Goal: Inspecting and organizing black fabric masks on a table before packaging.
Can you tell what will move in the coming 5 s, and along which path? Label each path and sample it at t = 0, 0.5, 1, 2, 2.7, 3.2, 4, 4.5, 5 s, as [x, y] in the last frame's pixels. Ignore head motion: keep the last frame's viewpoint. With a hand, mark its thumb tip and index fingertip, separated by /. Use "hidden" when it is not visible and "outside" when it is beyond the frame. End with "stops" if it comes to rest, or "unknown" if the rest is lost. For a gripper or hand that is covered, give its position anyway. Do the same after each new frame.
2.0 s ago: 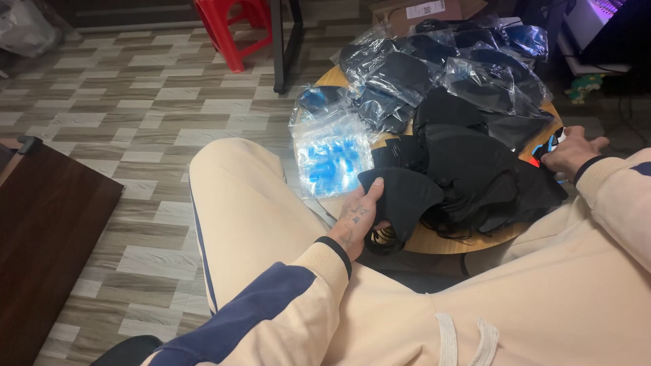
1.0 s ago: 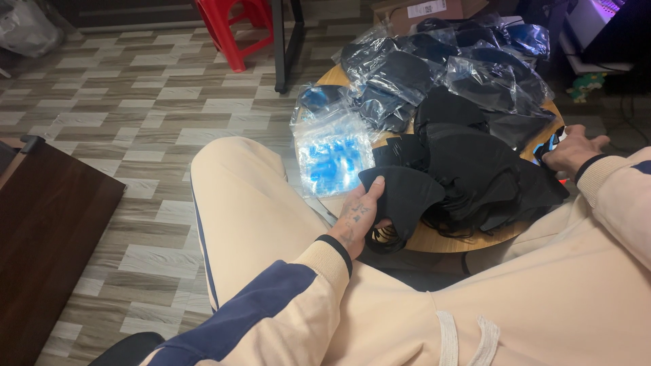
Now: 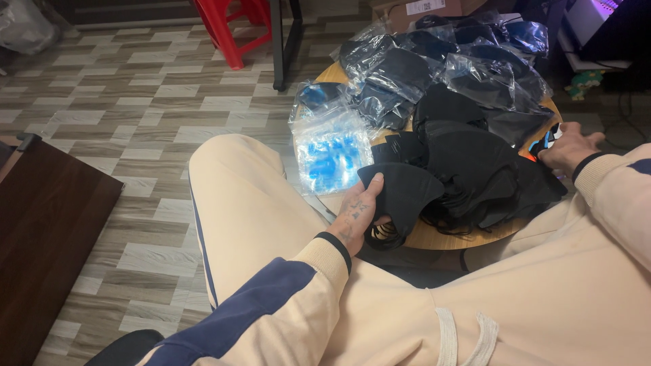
right hand: [542, 157]/[567, 129] [539, 155]/[565, 129] [542, 157]/[567, 130] [521, 139]/[575, 141] [529, 147]/[580, 142] [526, 139]/[581, 142] stops

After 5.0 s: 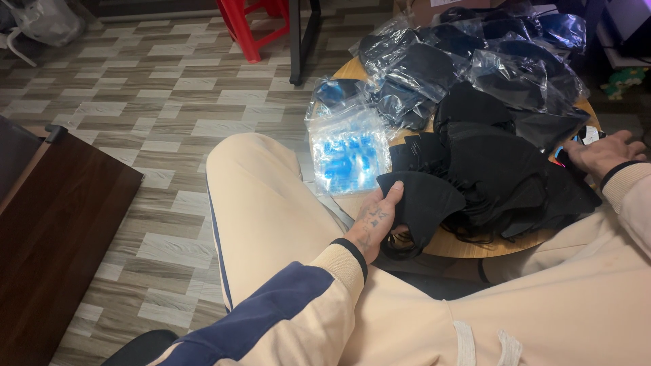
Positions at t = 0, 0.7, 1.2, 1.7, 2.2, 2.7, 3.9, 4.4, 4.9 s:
stack of black fabric masks: [421, 205] [421, 204] [421, 206] [424, 199] [425, 202] [419, 200] [432, 211] [436, 211] [417, 200]
white and black computer mouse: [583, 140] [583, 141] [583, 145] [602, 173] stops
black fabric mask: hidden hidden hidden [493, 164] [493, 163] [516, 152] [442, 200] [439, 199] hidden
left hand: [398, 180]/[405, 184] [398, 181]/[407, 186] [398, 181]/[407, 185] [400, 175]/[408, 178] [409, 172]/[396, 176] [402, 171]/[387, 175] [432, 169]/[418, 177] [401, 157]/[435, 156] [406, 172]/[394, 179]
right hand: [556, 139]/[622, 144] [560, 141]/[622, 143] [562, 139]/[631, 139] [543, 145]/[566, 128] [516, 169]/[534, 144] [586, 136]/[581, 129] [468, 187]/[463, 188] [467, 180]/[456, 188] [481, 179]/[485, 163]

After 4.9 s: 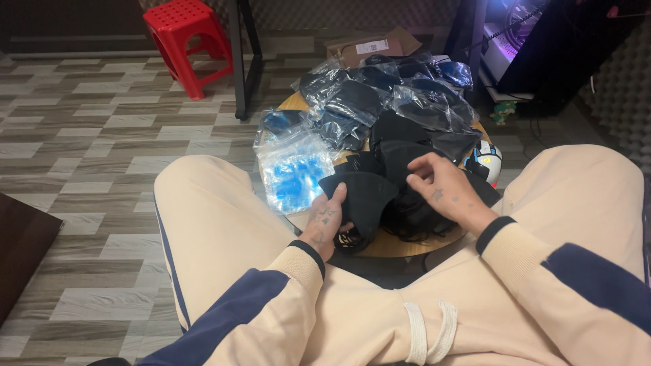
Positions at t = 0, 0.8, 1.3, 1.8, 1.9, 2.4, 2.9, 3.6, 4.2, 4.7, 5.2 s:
stack of black fabric masks: [361, 202] [364, 204] [364, 203] [358, 200] [360, 198] [364, 211] [374, 209] [374, 205] [364, 203] stops
black fabric mask: [409, 163] [409, 163] [417, 171] [443, 172] [435, 173] [381, 201] [379, 200] [376, 196] hidden hidden hidden
left hand: [348, 176]/[340, 188] [353, 175]/[340, 187] [352, 176]/[341, 186] [344, 174]/[334, 182] [344, 174]/[334, 182] [371, 182]/[368, 185] [359, 165]/[358, 186] [339, 157]/[368, 157] [351, 176]/[340, 185] [354, 177]/[342, 185] [357, 176]/[343, 184]
right hand: [409, 180]/[411, 168] [420, 181]/[435, 157] [442, 163]/[442, 154] [467, 145]/[465, 141] [451, 148]/[447, 147] [401, 190]/[401, 183] [396, 182]/[400, 173] [396, 175]/[391, 191] [428, 159]/[428, 160] [425, 185]/[436, 157] [437, 164]/[441, 155]

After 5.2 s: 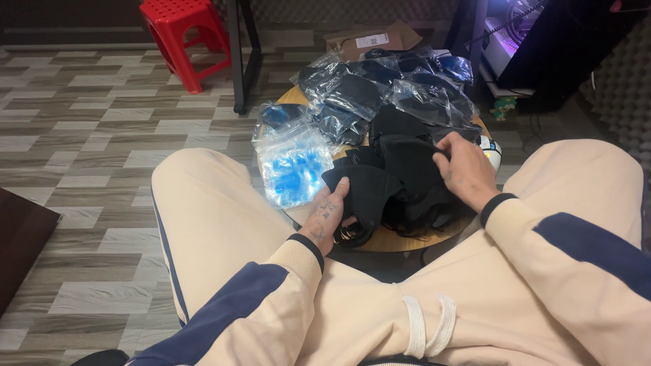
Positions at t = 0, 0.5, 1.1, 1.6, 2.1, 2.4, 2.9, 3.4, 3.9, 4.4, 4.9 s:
white and black computer mouse: [490, 153] [490, 153] [490, 153] [490, 153] [490, 153] [490, 153] [483, 146] stops
black fabric mask: [417, 167] [408, 181] [377, 190] [377, 191] [377, 189] [379, 189] hidden hidden hidden hidden hidden
left hand: [356, 170]/[341, 178] [345, 167]/[335, 175] [357, 154]/[359, 175] [361, 152]/[351, 174] [341, 149]/[366, 151] [363, 170]/[361, 175] [347, 176]/[352, 177] [354, 174]/[359, 177] stops
right hand: [436, 158]/[440, 149] [423, 156]/[416, 156] [400, 176]/[402, 172] [396, 175]/[396, 179] [398, 168]/[393, 182] [405, 160]/[406, 167] [469, 153]/[487, 141] [470, 155]/[480, 137] [467, 155]/[487, 139] stops

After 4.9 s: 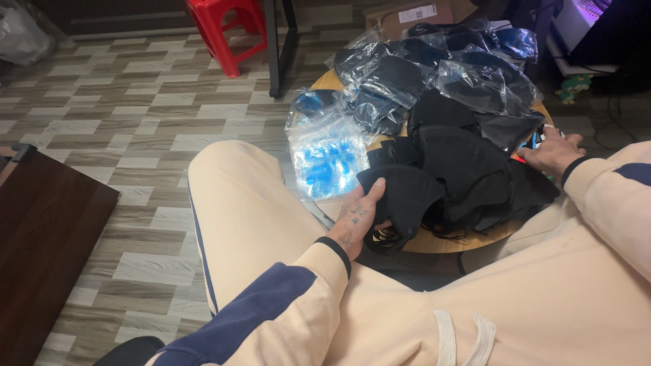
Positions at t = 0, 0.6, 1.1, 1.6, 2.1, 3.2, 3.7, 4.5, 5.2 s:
stack of black fabric masks: [403, 198] [403, 198] [402, 199] [403, 199] [402, 200] [401, 196] [400, 197] [393, 207] [407, 204]
white and black computer mouse: [539, 138] [541, 139] [540, 140] [539, 139] [540, 138] [548, 160] stops
black fabric mask: hidden hidden hidden hidden hidden [449, 160] [461, 162] [401, 190] [411, 194]
left hand: [381, 178]/[384, 179] [380, 178]/[387, 181] [380, 178]/[387, 181] [380, 178]/[387, 181] [379, 179]/[384, 180] [390, 168]/[378, 174] [390, 169]/[373, 175] [398, 172]/[387, 169] [398, 162]/[390, 170]
right hand: [516, 150]/[547, 131] [519, 151]/[548, 134] [517, 149]/[549, 132] [515, 148]/[546, 131] [515, 147]/[548, 127] [474, 150]/[491, 132] [486, 156]/[495, 139] [434, 181]/[432, 173] [432, 177]/[427, 186]

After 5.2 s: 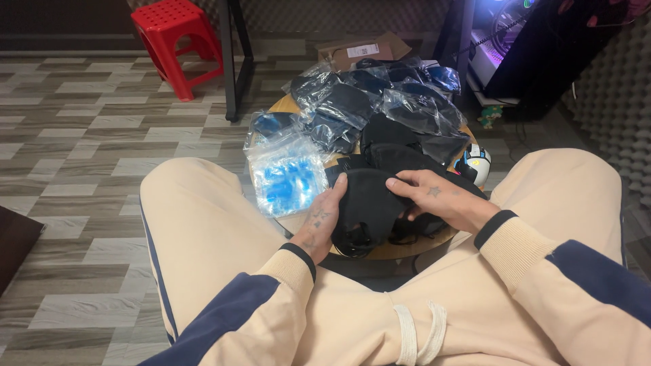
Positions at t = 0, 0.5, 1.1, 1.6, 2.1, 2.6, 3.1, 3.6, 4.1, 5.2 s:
stack of black fabric masks: [367, 208] [366, 207] [357, 207] [349, 203] [348, 205] [359, 215] [365, 212] [364, 206] [367, 210] [354, 207]
black fabric mask: hidden hidden [404, 171] [411, 169] [371, 206] [366, 201] [369, 202] [367, 196] [371, 201] hidden
left hand: [357, 168]/[350, 180] [335, 154]/[361, 161] [343, 180]/[331, 190] [334, 179]/[324, 189] [341, 175]/[330, 185] [358, 178]/[355, 183] [352, 171]/[354, 184] [328, 156]/[357, 154] [357, 181]/[353, 190] [339, 182]/[325, 191]
right hand: [387, 183]/[384, 193] [386, 177]/[381, 190] [414, 180]/[430, 156] [433, 148]/[433, 143] [389, 185]/[382, 183] [390, 186]/[392, 181] [389, 184]/[393, 177] [388, 181]/[382, 194] [388, 182]/[386, 188] [434, 161]/[440, 150]

